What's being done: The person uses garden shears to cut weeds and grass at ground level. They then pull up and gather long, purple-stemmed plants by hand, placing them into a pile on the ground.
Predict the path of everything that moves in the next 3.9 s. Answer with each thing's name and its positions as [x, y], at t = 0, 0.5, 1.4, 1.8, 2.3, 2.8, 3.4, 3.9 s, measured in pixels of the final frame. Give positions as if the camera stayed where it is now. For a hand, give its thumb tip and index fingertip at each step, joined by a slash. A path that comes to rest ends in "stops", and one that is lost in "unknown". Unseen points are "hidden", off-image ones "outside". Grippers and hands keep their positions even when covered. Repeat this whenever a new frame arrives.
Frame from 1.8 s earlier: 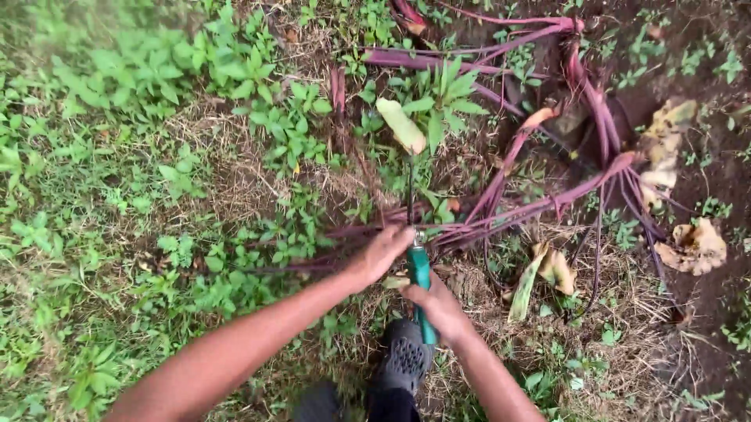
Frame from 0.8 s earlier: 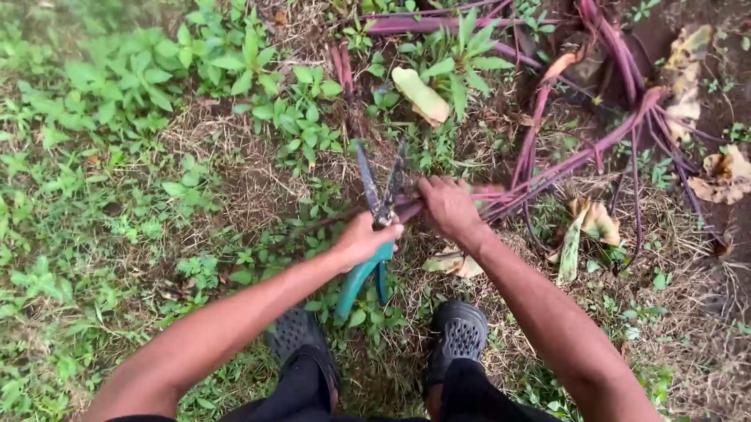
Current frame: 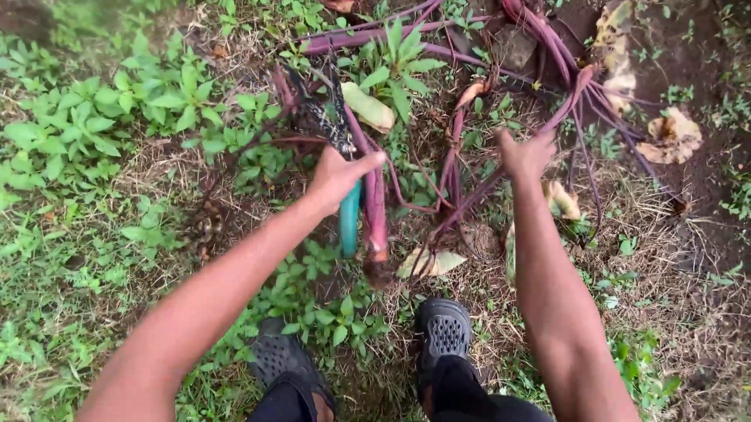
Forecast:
teal-handled garden shears: [345, 158] [399, 161] [418, 191] [420, 187] [419, 178] [386, 201] [335, 268] [302, 237]
bunch of purple-stemmed plants: [481, 188] [468, 156] [480, 137] [484, 129] [502, 140] [451, 159] [345, 213] [361, 204]
left hand: [376, 170]/[360, 161] [424, 172]/[402, 143] [435, 197]/[414, 176] [437, 195]/[428, 184] [443, 157]/[413, 154] [413, 186]/[383, 166] [331, 213]/[333, 212] [307, 206]/[316, 238]
right hand: [493, 131]/[543, 130] [446, 189]/[449, 163] [527, 66]/[575, 33] [529, 62]/[564, 40] [513, 119]/[527, 116] [431, 163]/[456, 152] [320, 253]/[344, 193] [334, 227]/[340, 194]

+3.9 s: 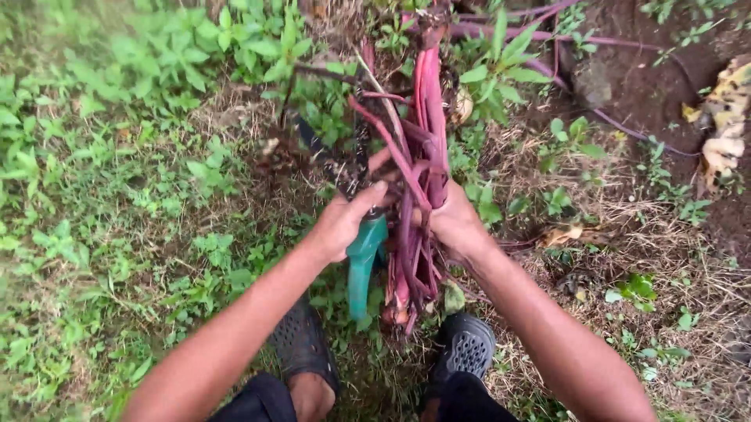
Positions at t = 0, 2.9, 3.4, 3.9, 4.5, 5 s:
teal-handled garden shears: [364, 217] hidden hidden [419, 211] [418, 188] [422, 186]
bunch of purple-stemmed plants: [422, 199] outside outside stops
bunch of purple-stemmed plants: [540, 18] [540, 18] [540, 18] [540, 18] [540, 18] outside
right hand: [394, 215]/[405, 184] outside outside [528, 175]/[525, 166] outside outside

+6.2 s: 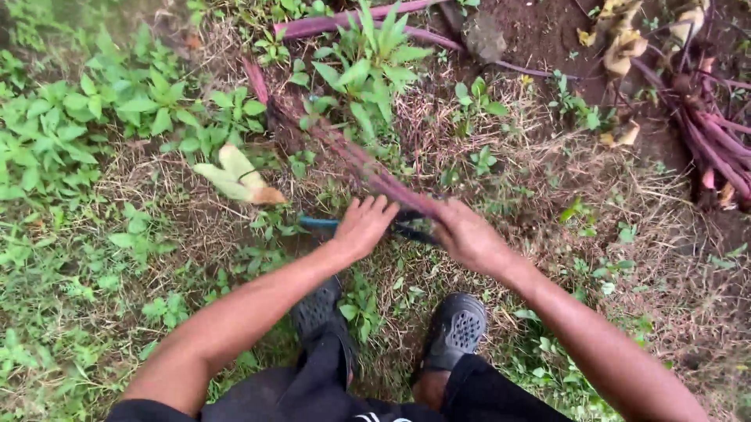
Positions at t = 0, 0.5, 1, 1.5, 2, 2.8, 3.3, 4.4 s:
bunch of purple-stemmed plants: [393, 188] [365, 196] [365, 178] [365, 178] [408, 208] hidden hidden hidden
left hand: [377, 232]/[393, 209] [371, 195]/[379, 183] [279, 120]/[269, 118] [287, 106]/[279, 99] [331, 235]/[330, 221] outside outside [275, 15]/[270, 10]
right hand: [433, 227]/[419, 204] [413, 223]/[406, 199] [290, 144]/[296, 133] [309, 124]/[302, 104] [393, 243]/[394, 223] outside outside outside

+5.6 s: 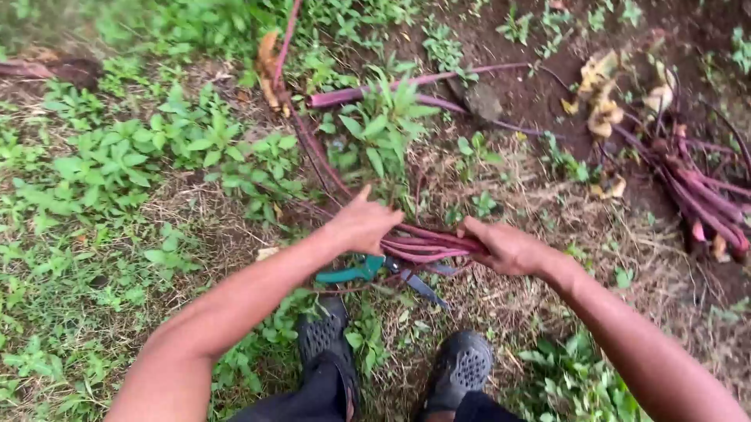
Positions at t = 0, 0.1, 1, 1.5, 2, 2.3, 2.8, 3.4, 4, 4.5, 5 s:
bunch of purple-stemmed plants: [422, 243] [427, 244] [409, 233] [414, 237] [414, 237] [414, 237] [411, 240] [419, 198] [425, 206] [392, 248] [333, 256]
thick purple cut stalk: [381, 88] [381, 88] [381, 88] [381, 88] [379, 63] [395, 46] [370, 235] [406, 196] hidden hidden hidden
left hand: [380, 251]/[390, 223] [377, 247]/[377, 229] [353, 212]/[340, 211] [417, 100]/[415, 63] [416, 69]/[423, 44] [431, 49]/[440, 34] [384, 267]/[399, 211] [402, 232]/[401, 202] [453, 237]/[440, 178] [422, 272]/[410, 220] [334, 235]/[335, 238]
right hand: [476, 258]/[465, 244] [483, 259]/[476, 248] [470, 240]/[469, 229] [452, 130]/[448, 116] [448, 60]/[448, 60] [490, 51]/[486, 32] [444, 272]/[431, 217] [449, 214]/[449, 210] [449, 172]/[448, 149] [403, 218]/[389, 190] [326, 144]/[304, 127]

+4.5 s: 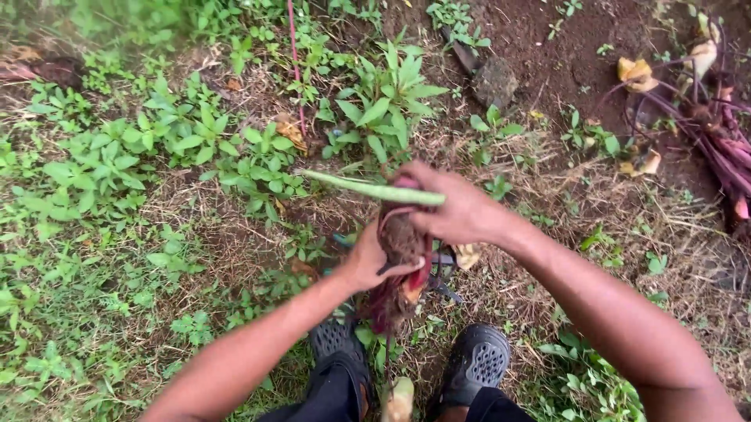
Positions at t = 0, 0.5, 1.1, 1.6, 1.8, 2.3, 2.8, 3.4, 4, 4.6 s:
bunch of purple-stemmed plants: [401, 246] [341, 250] [331, 219] [357, 201] [336, 201] [285, 183] [297, 172] [617, 53] outside [719, 94]
thin pink stalk: [295, 64] [295, 64] [347, 57] [359, 106] [348, 98] [323, 124] [267, 96] outside outside hidden
left hand: [434, 273]/[420, 214] [339, 231]/[341, 233] [337, 198]/[326, 193] [353, 186]/[351, 180] [345, 200]/[336, 179] [279, 159]/[278, 156] [249, 136]/[276, 134] outside outside outside/[717, 66]
right hand: [411, 219]/[394, 186] [326, 132]/[302, 115] [369, 152]/[371, 154] [338, 147]/[341, 149] [323, 170]/[342, 161] [336, 69]/[301, 75] [313, 147]/[313, 135] [628, 98]/[627, 48] outside [739, 127]/[741, 110]

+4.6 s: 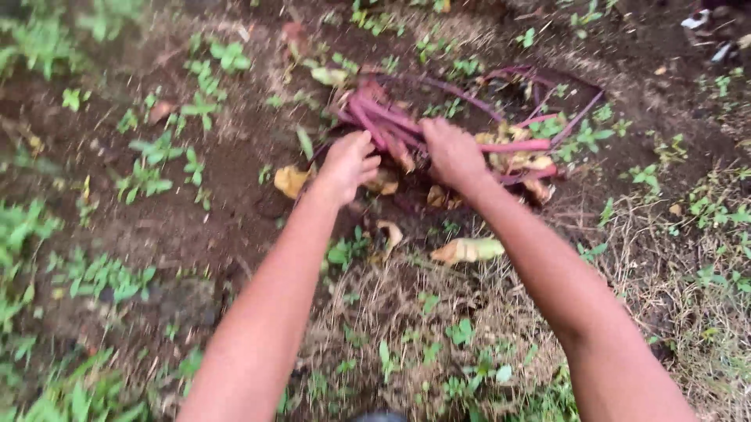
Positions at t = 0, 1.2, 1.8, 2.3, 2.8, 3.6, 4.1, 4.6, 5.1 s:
bunch of purple-stemmed plants: [399, 131] hidden hidden hidden hidden hidden outside stops
left hand: [368, 132]/[362, 134] outside outside outside outside outside outside outside outside
right hand: [437, 149]/[426, 133] outside outside outside outside outside outside outside outside

